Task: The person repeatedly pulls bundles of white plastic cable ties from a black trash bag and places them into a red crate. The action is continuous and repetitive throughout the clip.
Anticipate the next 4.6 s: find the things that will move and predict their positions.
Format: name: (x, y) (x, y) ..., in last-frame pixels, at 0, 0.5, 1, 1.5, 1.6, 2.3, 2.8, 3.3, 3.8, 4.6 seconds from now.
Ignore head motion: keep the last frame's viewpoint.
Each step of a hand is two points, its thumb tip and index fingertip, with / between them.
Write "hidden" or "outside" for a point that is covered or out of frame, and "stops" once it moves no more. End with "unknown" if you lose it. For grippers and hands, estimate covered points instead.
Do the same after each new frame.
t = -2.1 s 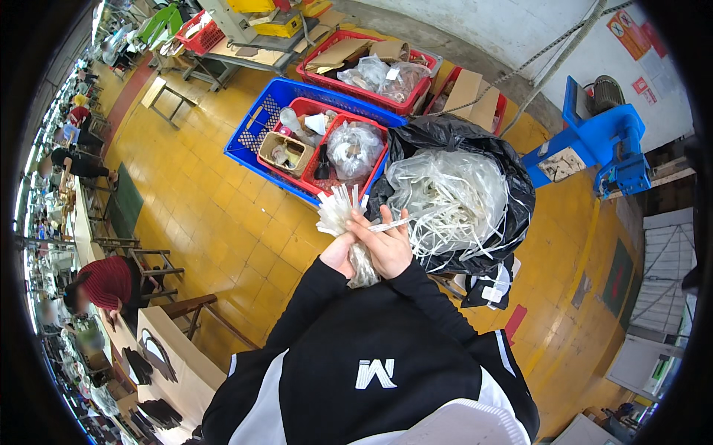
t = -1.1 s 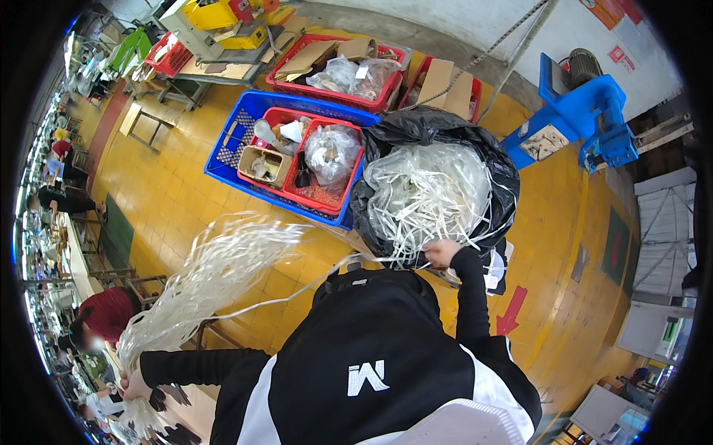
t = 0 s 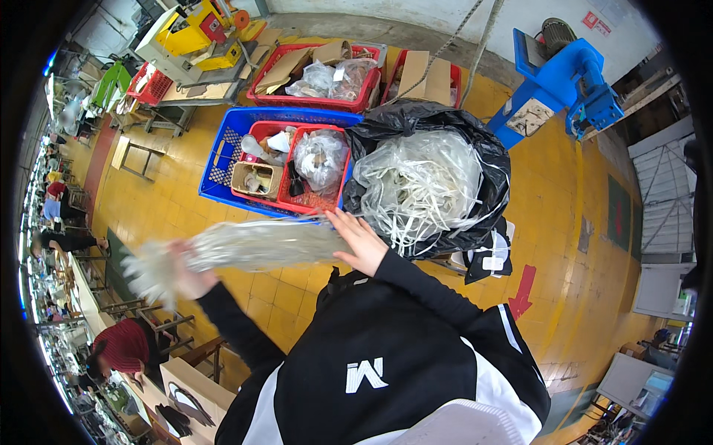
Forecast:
bundle of white plastic strips: (228, 249) (201, 319) (164, 363) (274, 262) (293, 249) (299, 251) (234, 267) (205, 287) (206, 305) (293, 225)
single white plastic strip: hidden hidden hidden hidden (346, 197) (344, 237) (314, 251) hidden hidden hidden
left hand: (173, 253)/(174, 245) (129, 415)/(127, 414) (115, 422)/(113, 417) (307, 251)/(323, 242) (318, 239)/(334, 231) (307, 248)/(324, 242) (216, 248)/(230, 241) (169, 297)/(169, 291) (152, 336)/(153, 321) (289, 208)/(299, 213)
right hand: (338, 253)/(332, 211) (403, 206)/(403, 191) (424, 184)/(426, 182) (367, 214)/(360, 203) (344, 245)/(335, 231) (364, 234)/(358, 224) (383, 247)/(384, 243) (398, 240)/(395, 228) (414, 192)/(412, 185) (374, 262)/(379, 262)

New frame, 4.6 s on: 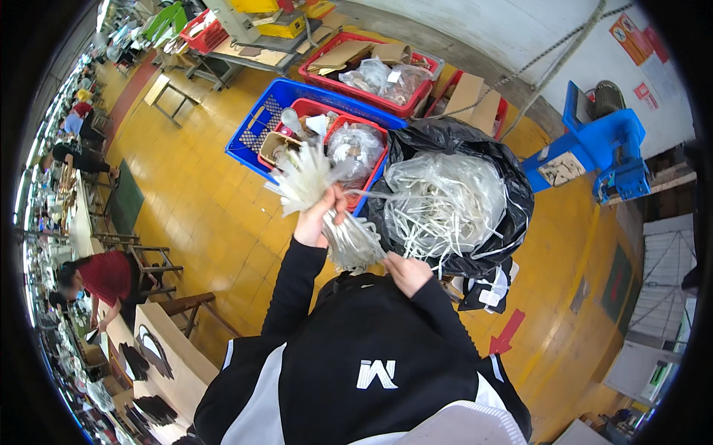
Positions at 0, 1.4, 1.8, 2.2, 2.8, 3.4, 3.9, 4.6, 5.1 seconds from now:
bundle of white plastic strips: (325, 206) (170, 259) (236, 229) (326, 215) (290, 203) (227, 237) (176, 285) (300, 238) (208, 280)
single white plastic strip: hidden hidden (389, 199) (365, 199) (361, 252) (342, 255) (324, 225) hidden hidden
left hand: (328, 188)/(334, 195) (80, 298)/(85, 285) (240, 224)/(247, 214) (328, 202)/(342, 202) (277, 172)/(283, 159) (169, 237)/(167, 226) (116, 332)/(116, 321) (289, 240)/(294, 232) (118, 353)/(117, 341)
right hand: (388, 264)/(392, 266) (416, 227)/(416, 212) (400, 203)/(397, 197) (363, 268)/(353, 261) (406, 278)/(404, 277) (416, 250)/(410, 232) (434, 200)/(429, 211) (392, 215)/(390, 218) (461, 199)/(475, 190)

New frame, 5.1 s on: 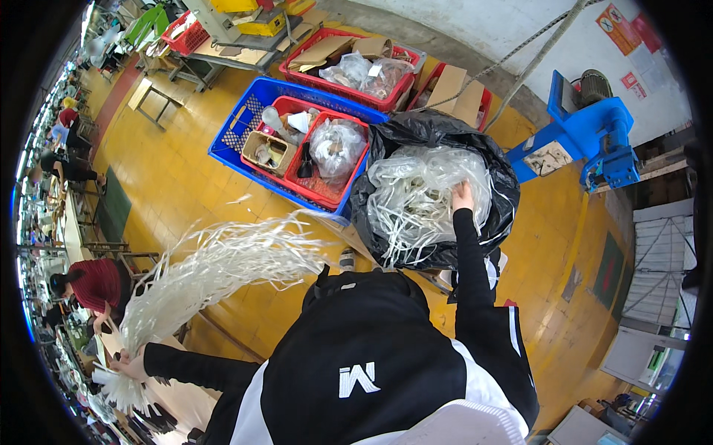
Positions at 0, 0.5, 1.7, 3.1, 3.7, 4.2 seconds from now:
bundle of white plastic strips: (195, 284) (202, 267) (237, 267) (301, 221) (220, 228) (265, 206)
single white plastic strip: hidden hidden (349, 229) (342, 224) (311, 227) (320, 261)
left hand: (111, 362)/(110, 350) (154, 268)/(158, 258) (191, 252)/(199, 245) (310, 214)/(321, 216) (154, 223)/(158, 223) (271, 198)/(282, 197)
right hand: (446, 192)/(460, 182) (393, 204)/(399, 197) (371, 228)/(370, 227) (346, 231)/(353, 237) (416, 215)/(423, 225) (334, 235)/(334, 224)

